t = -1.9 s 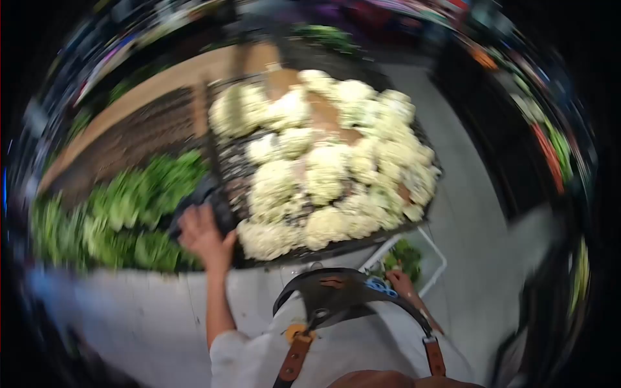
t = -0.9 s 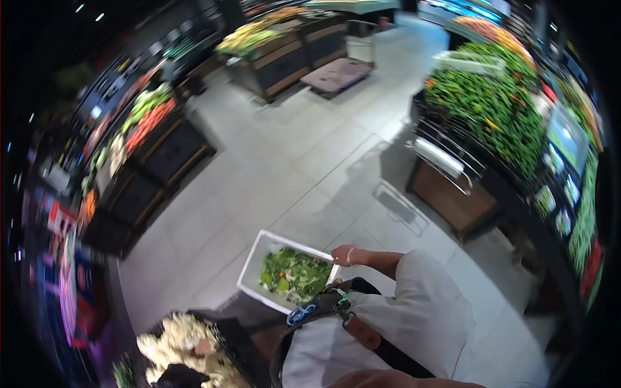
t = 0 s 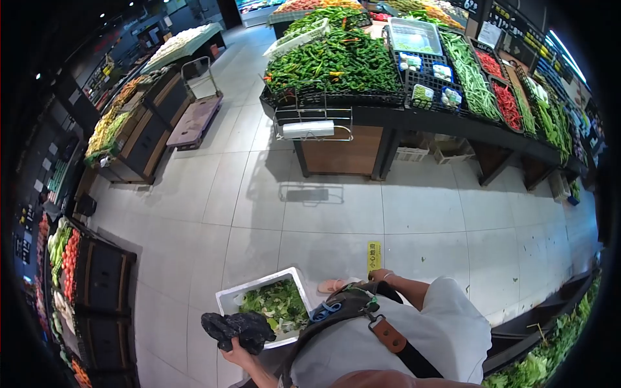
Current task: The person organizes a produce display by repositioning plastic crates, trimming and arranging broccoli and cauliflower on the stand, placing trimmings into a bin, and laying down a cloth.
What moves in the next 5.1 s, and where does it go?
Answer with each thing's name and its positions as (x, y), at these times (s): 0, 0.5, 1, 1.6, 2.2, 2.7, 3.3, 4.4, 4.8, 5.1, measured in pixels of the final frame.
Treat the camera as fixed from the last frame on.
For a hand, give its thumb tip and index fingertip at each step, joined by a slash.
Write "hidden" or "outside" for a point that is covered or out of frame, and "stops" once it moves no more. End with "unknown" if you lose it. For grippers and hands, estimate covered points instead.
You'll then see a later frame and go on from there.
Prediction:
dark gray cloth: (239, 330) (244, 327) (247, 282) (243, 293) (196, 316) (185, 363) (182, 367) outside outside outside
left hand: (236, 336)/(226, 333) (239, 331)/(232, 331) (251, 289)/(240, 291) (250, 299)/(238, 304) (201, 319)/(195, 324) (189, 363)/(188, 369) (182, 365)/(185, 372) outside outside outside
right hand: (368, 283)/(370, 280) (376, 257)/(379, 256) (358, 223)/(360, 224) (332, 220)/(334, 220) (284, 239)/(286, 238) (209, 268)/(213, 268) (180, 289)/(183, 288) (164, 312)/(166, 309) (150, 351)/(153, 348) (154, 346)/(156, 343)

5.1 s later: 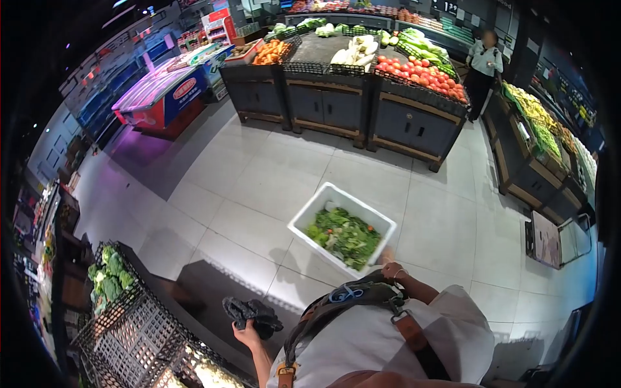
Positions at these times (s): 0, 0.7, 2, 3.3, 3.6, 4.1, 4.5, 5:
dark gray cloth: (252, 315) (249, 240) (193, 257) (132, 297) stops
left hand: (251, 318)/(243, 316) (246, 242)/(237, 242) (196, 259)/(191, 262) (132, 307)/(132, 317) (130, 313)/(128, 323) (130, 327)/(129, 333) (111, 305)/(109, 313) (109, 299)/(101, 310)
right hand: (381, 272)/(384, 274) (345, 210)/(348, 212) (269, 191)/(273, 193) (196, 216)/(200, 216) (188, 216)/(191, 214) (156, 246)/(159, 246) (130, 233)/(132, 235) (104, 235)/(106, 236)

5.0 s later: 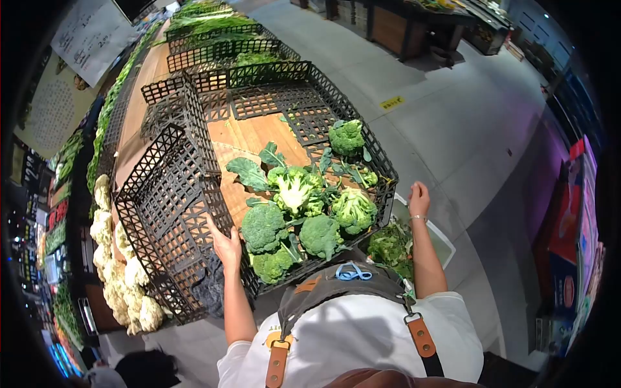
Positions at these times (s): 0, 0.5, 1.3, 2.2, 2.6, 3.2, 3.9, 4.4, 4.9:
right hand: (414, 184)/(415, 183) (392, 175)/(393, 171) (393, 173)/(394, 170) (394, 173)/(394, 169) (394, 173)/(394, 170) (394, 173)/(394, 171) (393, 172)/(400, 165) (352, 204)/(361, 198) (361, 215)/(355, 202)

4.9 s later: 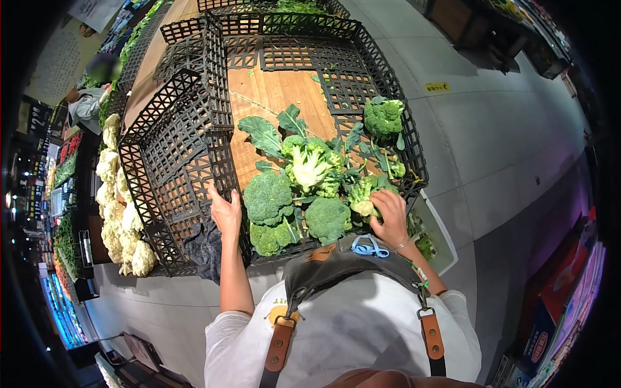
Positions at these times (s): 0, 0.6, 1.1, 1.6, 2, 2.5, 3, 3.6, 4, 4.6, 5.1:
pale green broccoli head with cut stem: (371, 197) (367, 197) (382, 187) stops
round dark green broccoli head: (328, 219) (328, 219) (322, 218) (324, 216) (341, 205) (341, 212) (331, 221) (333, 217) stops
large green broccoli head: (268, 198) (268, 198) (268, 198) (268, 198) (268, 198) (268, 198) (268, 198) (269, 192) (259, 179) (253, 182) (263, 194)
left hand: (233, 190)/(212, 180) (231, 191)/(210, 181) (227, 194)/(207, 184) (228, 195)/(208, 185) (227, 194)/(207, 185) (229, 193)/(209, 186) (235, 195)/(215, 180) (284, 211)/(257, 181) (247, 178)/(232, 170) (226, 179)/(234, 170) (284, 197)/(281, 187)
right hand: (377, 214)/(374, 198) (375, 210)/(375, 192) (319, 241)/(314, 218) (322, 234)/(319, 209) (365, 194)/(345, 194) (363, 203)/(349, 194) (333, 235)/(334, 210) (332, 217)/(334, 200) (358, 214)/(354, 209) (373, 211)/(372, 204) (365, 208)/(362, 204)

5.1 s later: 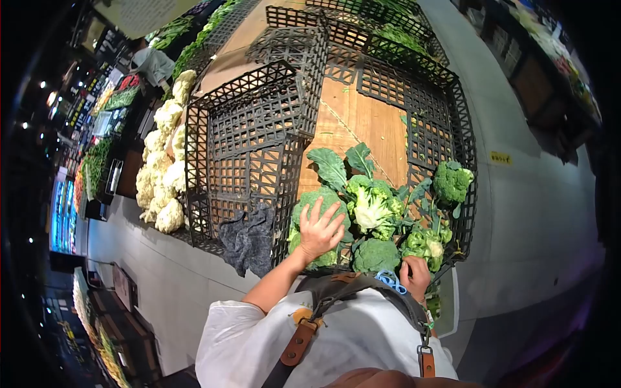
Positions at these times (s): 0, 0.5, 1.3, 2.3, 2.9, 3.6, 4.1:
black plastic lattice crate section: (246, 107) (246, 107) (246, 107) (246, 107) (246, 107) (223, 110) (215, 116)
left hand: (341, 226)/(342, 216) (334, 223)/(334, 213) (341, 226)/(343, 217) (207, 209)/(189, 194) (197, 212)/(196, 205) (195, 208)/(190, 200) (241, 249)/(240, 220)
right hand: (407, 263)/(406, 259) (405, 266)/(405, 262) (403, 269)/(404, 267) (373, 246)/(375, 241) (237, 113)/(226, 90) (212, 67)/(213, 63) (218, 114)/(228, 118)

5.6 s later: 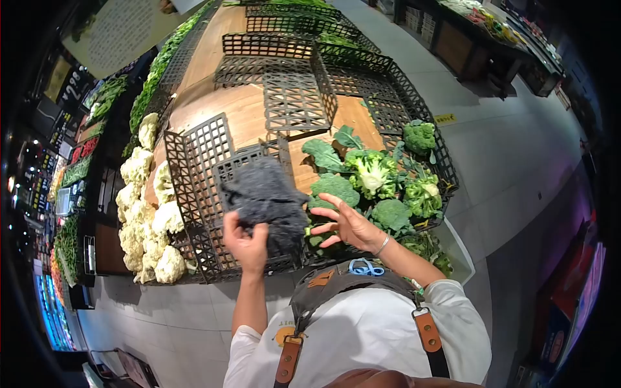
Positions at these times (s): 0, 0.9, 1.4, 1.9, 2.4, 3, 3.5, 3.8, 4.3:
dark gray cloth: (266, 204) (393, 135) stops
black plastic lattice crate section: (299, 95) (299, 95) (299, 95) (297, 97) (268, 82) (216, 144) (221, 160) (219, 162) (235, 161)
black plastic lattice crate section: (254, 170) (254, 170) (255, 205) (250, 206) (248, 205) (235, 224) (242, 233) (241, 238) (255, 239)
black plastic lattice crate section: (197, 160) (197, 160) (197, 160) (197, 160) (197, 160) (197, 160) (191, 180) (190, 180) (184, 180)
left hand: (261, 223)/(249, 211) (291, 243)/(263, 227) (294, 241)/(278, 222) (292, 242)/(277, 224) (294, 242)/(278, 224) (205, 238)/(184, 234) (192, 232)/(184, 228) (192, 229)/(187, 230) (166, 224)/(165, 226)
right hand: (343, 201)/(321, 195) (403, 137)/(401, 131) (275, 182)/(275, 175) (327, 94)/(339, 88) (307, 91)/(299, 95) (246, 161)/(249, 129) (253, 179)/(246, 156) (253, 179)/(251, 153) (271, 182)/(276, 160)

